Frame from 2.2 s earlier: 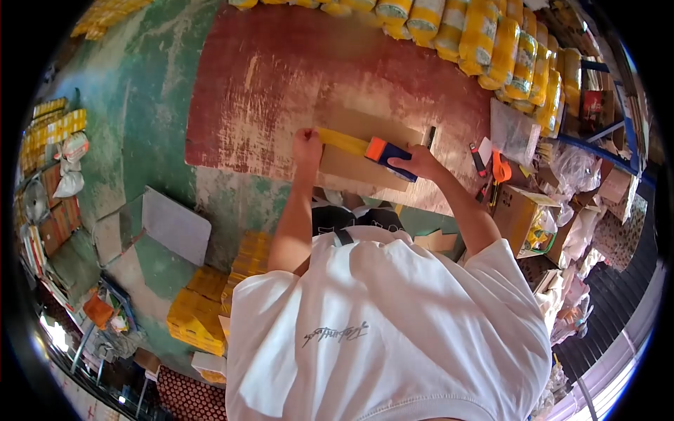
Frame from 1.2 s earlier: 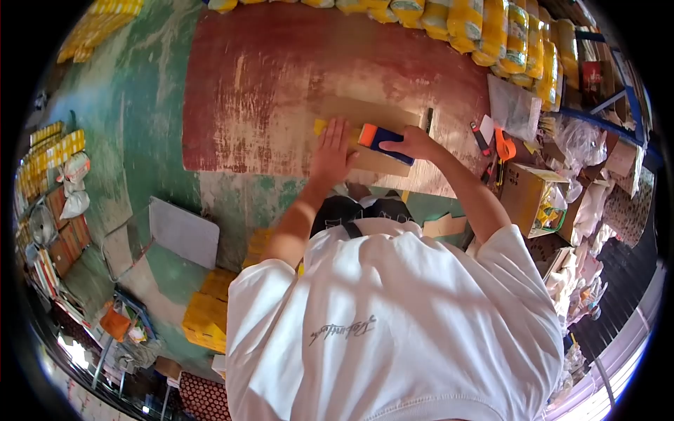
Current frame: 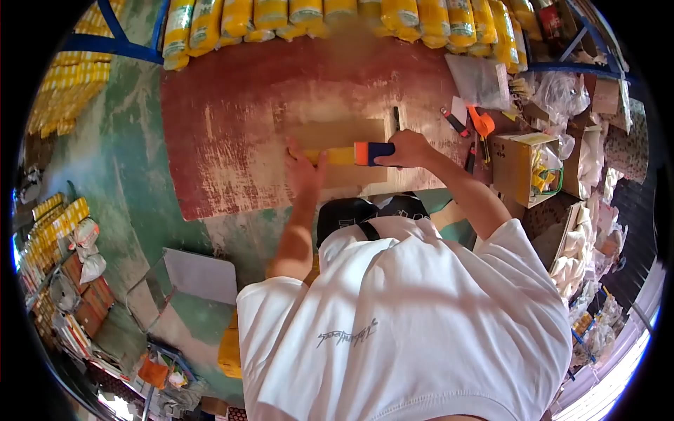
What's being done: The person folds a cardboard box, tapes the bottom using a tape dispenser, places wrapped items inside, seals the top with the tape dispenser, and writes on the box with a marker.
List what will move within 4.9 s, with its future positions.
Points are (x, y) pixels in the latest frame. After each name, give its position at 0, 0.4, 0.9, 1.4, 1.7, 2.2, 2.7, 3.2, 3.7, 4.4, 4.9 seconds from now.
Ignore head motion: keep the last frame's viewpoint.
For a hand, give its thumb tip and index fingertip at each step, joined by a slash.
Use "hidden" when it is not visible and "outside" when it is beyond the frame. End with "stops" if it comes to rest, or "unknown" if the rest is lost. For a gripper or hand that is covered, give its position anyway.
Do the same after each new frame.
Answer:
small brown cardboard box: (341, 154) (343, 153) (352, 150) (344, 151) (346, 142) (359, 112) (363, 109) (380, 114) (383, 116) (396, 118) (357, 133)
orange and blue tape dispenser: (376, 154) (388, 153) (402, 152) (405, 151) (408, 140) (408, 112) (404, 99) (409, 107) (426, 118) (424, 135) (391, 124)
left hand: (324, 153)/(288, 138) (314, 151)/(287, 141) (335, 155)/(325, 132) (329, 189)/(315, 153) (326, 181)/(314, 145) (323, 130)/(318, 96) (335, 124)/(326, 112) (377, 119)/(366, 106) (378, 117)/(372, 106) (400, 113)/(389, 108) (352, 101)/(337, 104)
right hand: (378, 162)/(398, 163) (387, 160)/(409, 160) (400, 155)/(413, 163) (406, 154)/(415, 156) (405, 136)/(415, 142) (402, 94)/(405, 109) (401, 83)/(407, 96) (404, 90)/(411, 105) (419, 100)/(422, 115) (423, 115)/(420, 129) (396, 108)/(384, 121)

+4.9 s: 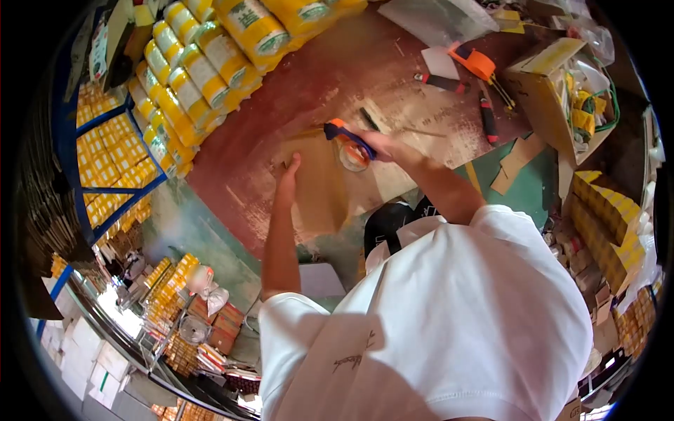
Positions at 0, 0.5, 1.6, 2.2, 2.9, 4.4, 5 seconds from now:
small brown cardboard box: (315, 181) (310, 184) (306, 189) (303, 195) (305, 185) (280, 183) (293, 187)
orange and blue tape dispenser: (351, 144) (361, 182) (380, 200) (368, 180) (355, 190) (340, 192) (364, 218)
left hand: (296, 153)/(297, 151) (279, 163)/(292, 163) (260, 193)/(274, 179) (294, 203)/(311, 180) (300, 221)/(285, 215) (298, 191)/(262, 205) (294, 184)/(266, 206)
right hand: (345, 125)/(343, 143) (347, 165)/(347, 180) (375, 183)/(375, 202) (353, 166)/(357, 183) (348, 174)/(353, 188) (327, 176)/(338, 190) (355, 204)/(365, 221)

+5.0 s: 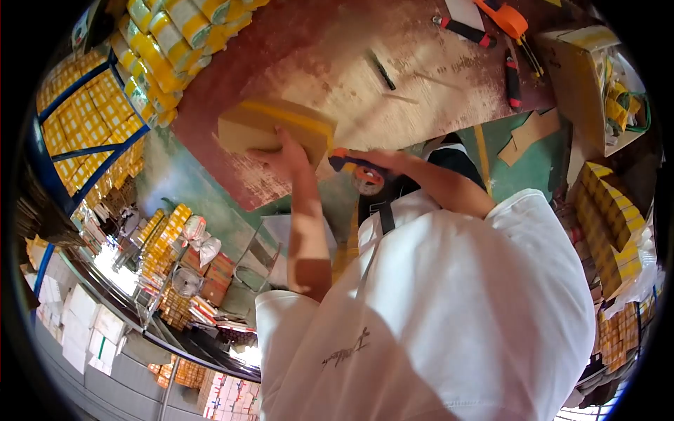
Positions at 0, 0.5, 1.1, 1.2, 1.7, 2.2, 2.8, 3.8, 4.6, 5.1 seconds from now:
small brown cardboard box: (277, 131) (279, 134) (265, 145) (264, 145) (251, 153) (264, 177) (241, 216) (241, 216) (246, 211) (243, 225)
orange and blue tape dispenser: (360, 171) (334, 236) (412, 123) (409, 114) (379, 126) (357, 148) (296, 169) (332, 134) (319, 144) (306, 159)
left hand: (279, 128)/(247, 153) (278, 131)/(254, 151) (281, 165)/(302, 137) (295, 156)/(314, 132) (272, 110)/(264, 152) (327, 161)/(272, 159) (276, 181)/(288, 175) (282, 175)/(286, 170) (324, 173)/(272, 178) (323, 195)/(275, 192)
right hand: (350, 153)/(360, 174) (306, 237)/(316, 231) (406, 112)/(415, 127) (408, 103)/(413, 116) (378, 136)/(391, 130) (358, 159)/(373, 146) (294, 183)/(314, 158) (325, 145)/(349, 124) (313, 158)/(338, 135) (299, 169)/(324, 153)

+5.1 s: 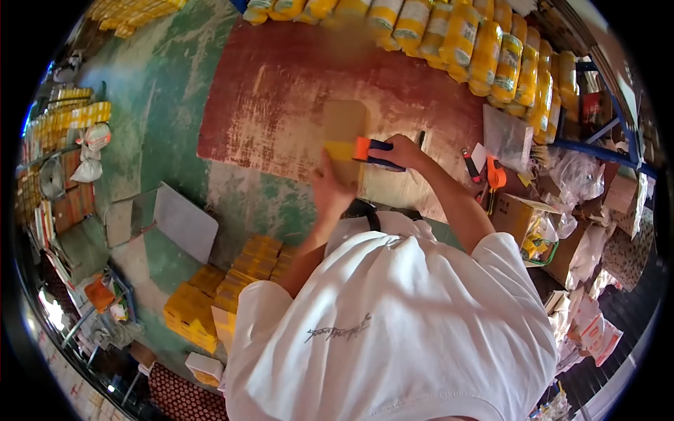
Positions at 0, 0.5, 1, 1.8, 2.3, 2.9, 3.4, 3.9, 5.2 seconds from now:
small brown cardboard box: (343, 142) (359, 123) (404, 62) (406, 64) (410, 76) (387, 96) (400, 93) (416, 93) (387, 105)
orange and blue tape dispenser: (376, 154) (383, 104) (395, 91) (392, 107) (389, 142) (390, 141) (393, 141) (380, 147) (383, 164)
left hand: (354, 186)/(320, 152) (360, 91)/(342, 80) (385, 89)/(357, 46) (384, 90)/(355, 49) (389, 89)/(355, 52) (375, 89)/(318, 78) (343, 103)/(384, 82) (377, 111)/(375, 71) (364, 99)/(331, 70)
right hand: (371, 154)/(385, 161) (386, 84)/(380, 99) (397, 74)/(393, 84) (396, 93)/(390, 103) (395, 125)/(390, 141) (398, 127)/(394, 143) (399, 124)/(395, 139) (387, 131)/(380, 146) (390, 145)/(387, 163)

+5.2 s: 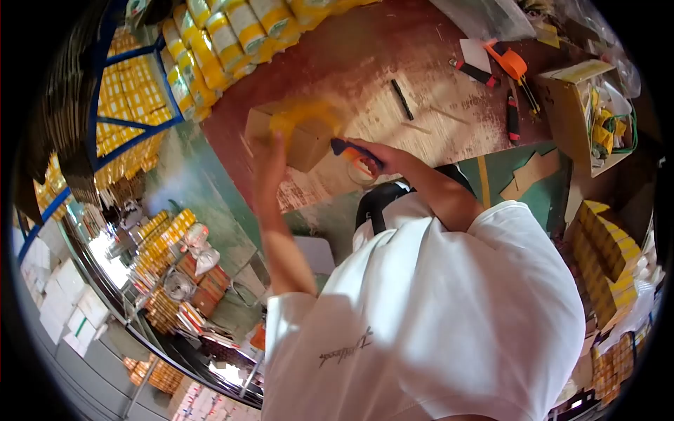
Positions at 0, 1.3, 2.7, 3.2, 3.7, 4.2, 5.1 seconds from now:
small brown cardboard box: (295, 132) (300, 129) (297, 194) stops
orange and blue tape dispenser: (359, 160) (412, 139) (314, 190) (321, 238) (336, 323) (356, 351) (364, 374)
left hand: (282, 139)/(248, 136) (301, 157)/(272, 121) (292, 193)/(309, 182) (293, 258)/(303, 241) (285, 344)/(280, 342) (287, 369)/(280, 366) (300, 387)/(276, 374)
right hand: (351, 139)/(363, 155) (408, 139)/(416, 141) (315, 204)/(330, 179) (333, 265)/(335, 232) (353, 326)/(333, 335) (373, 355)/(347, 360) (370, 385)/(376, 397)

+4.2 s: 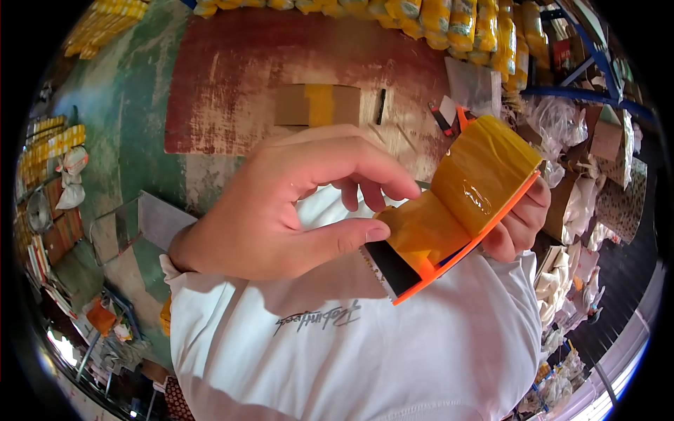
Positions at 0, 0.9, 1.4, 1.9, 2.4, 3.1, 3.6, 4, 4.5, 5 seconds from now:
orange and blue tape dispenser: (458, 205) (485, 218) (485, 200) (480, 188) (478, 180) (470, 171) (473, 154) (472, 150) (467, 162) (465, 172)
left hand: (369, 229)/(403, 192) (408, 257)/(424, 190) (412, 233)/(409, 186) (393, 210)/(407, 181) (403, 223)/(397, 181) (370, 206)/(387, 190) (374, 159)/(388, 148) (373, 151)/(375, 133) (380, 189)/(372, 160) (385, 188)/(405, 137)
right hand: (463, 220)/(476, 196) (496, 227)/(510, 234) (496, 206)/(506, 210) (492, 195)/(497, 198) (487, 209)/(501, 193) (479, 177)/(484, 181) (513, 178)/(493, 154) (510, 198)/(502, 149) (507, 191)/(496, 147) (506, 204)/(497, 161)

